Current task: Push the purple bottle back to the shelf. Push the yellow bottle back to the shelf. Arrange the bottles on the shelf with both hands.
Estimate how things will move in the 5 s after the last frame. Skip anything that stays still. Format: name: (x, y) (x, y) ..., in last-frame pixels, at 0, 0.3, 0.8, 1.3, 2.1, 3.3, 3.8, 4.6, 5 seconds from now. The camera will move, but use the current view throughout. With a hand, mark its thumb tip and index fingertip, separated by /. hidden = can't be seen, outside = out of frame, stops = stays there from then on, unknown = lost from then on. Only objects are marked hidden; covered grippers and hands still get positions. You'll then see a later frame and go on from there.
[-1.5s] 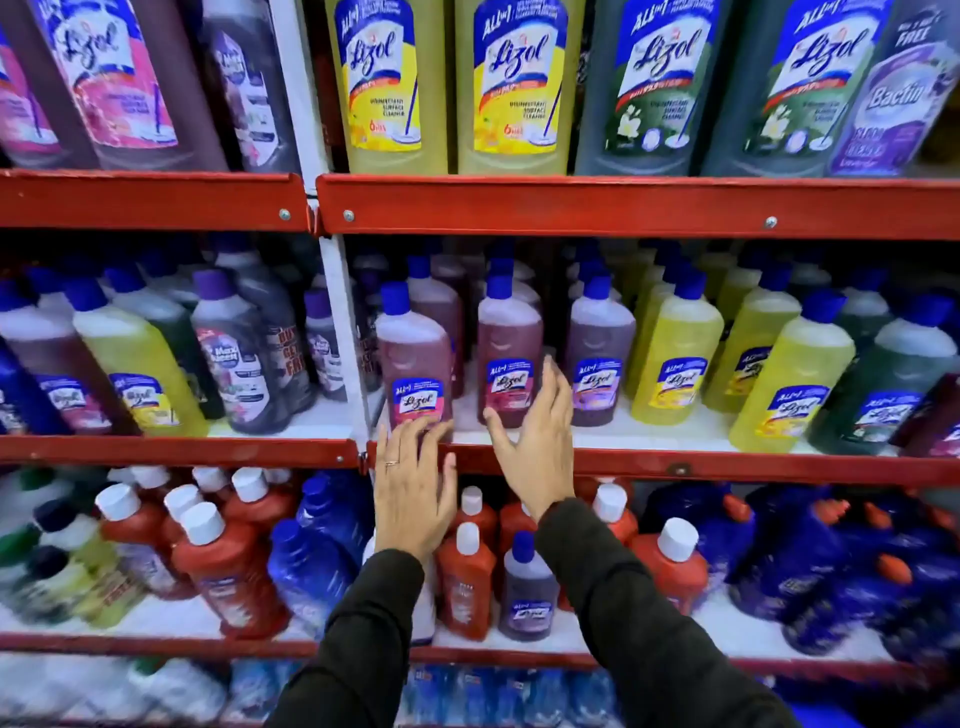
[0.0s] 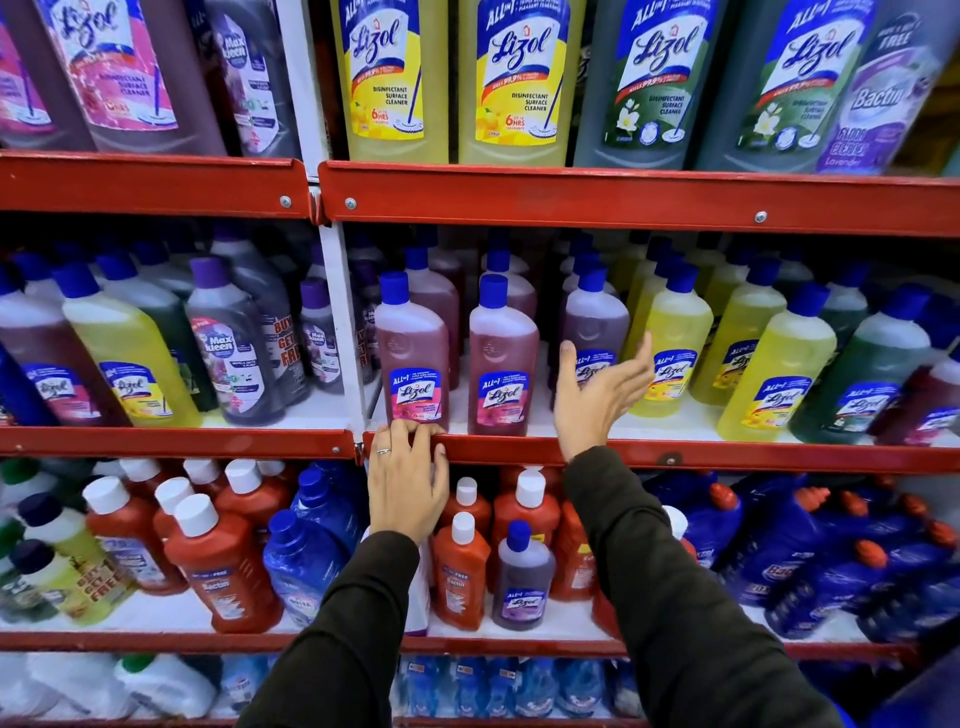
purple Lizol bottle: (593, 339) (589, 346) (591, 359) (592, 363) (592, 363) (592, 363) (592, 363) (597, 363) (601, 364)
yellow Lizol bottle: (670, 345) (670, 345) (670, 345) (670, 345) (676, 352) (710, 367) (699, 366) (685, 365) (685, 365)
left hand: (437, 447)/(425, 445) (435, 450)/(424, 444) (436, 447)/(426, 445) (439, 450)/(424, 447) (455, 448)/(427, 447) (695, 397)/(664, 360) (688, 368)/(666, 356) (591, 358)/(563, 345) (601, 359)/(567, 342)
right hand: (565, 344)/(641, 340) (550, 369)/(615, 351) (552, 386)/(609, 374) (632, 361)/(690, 353) (633, 378)/(695, 366) (735, 375)/(696, 366) (741, 380)/(710, 368) (659, 356)/(623, 349) (656, 373)/(624, 354)

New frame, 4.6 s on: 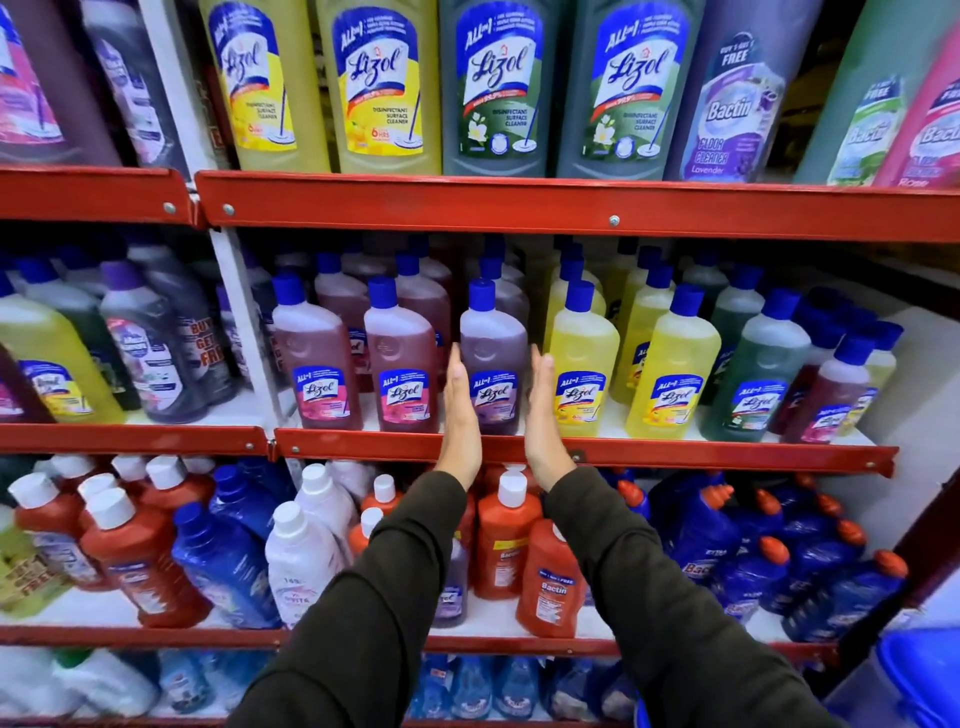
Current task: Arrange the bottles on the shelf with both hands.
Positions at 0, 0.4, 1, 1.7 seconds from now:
left hand: (463, 354)/(459, 344) (473, 355)/(465, 341) (417, 398)/(392, 358) (375, 364)/(365, 336)
right hand: (535, 353)/(522, 348) (542, 370)/(521, 353) (458, 395)/(451, 374) (430, 378)/(436, 366)

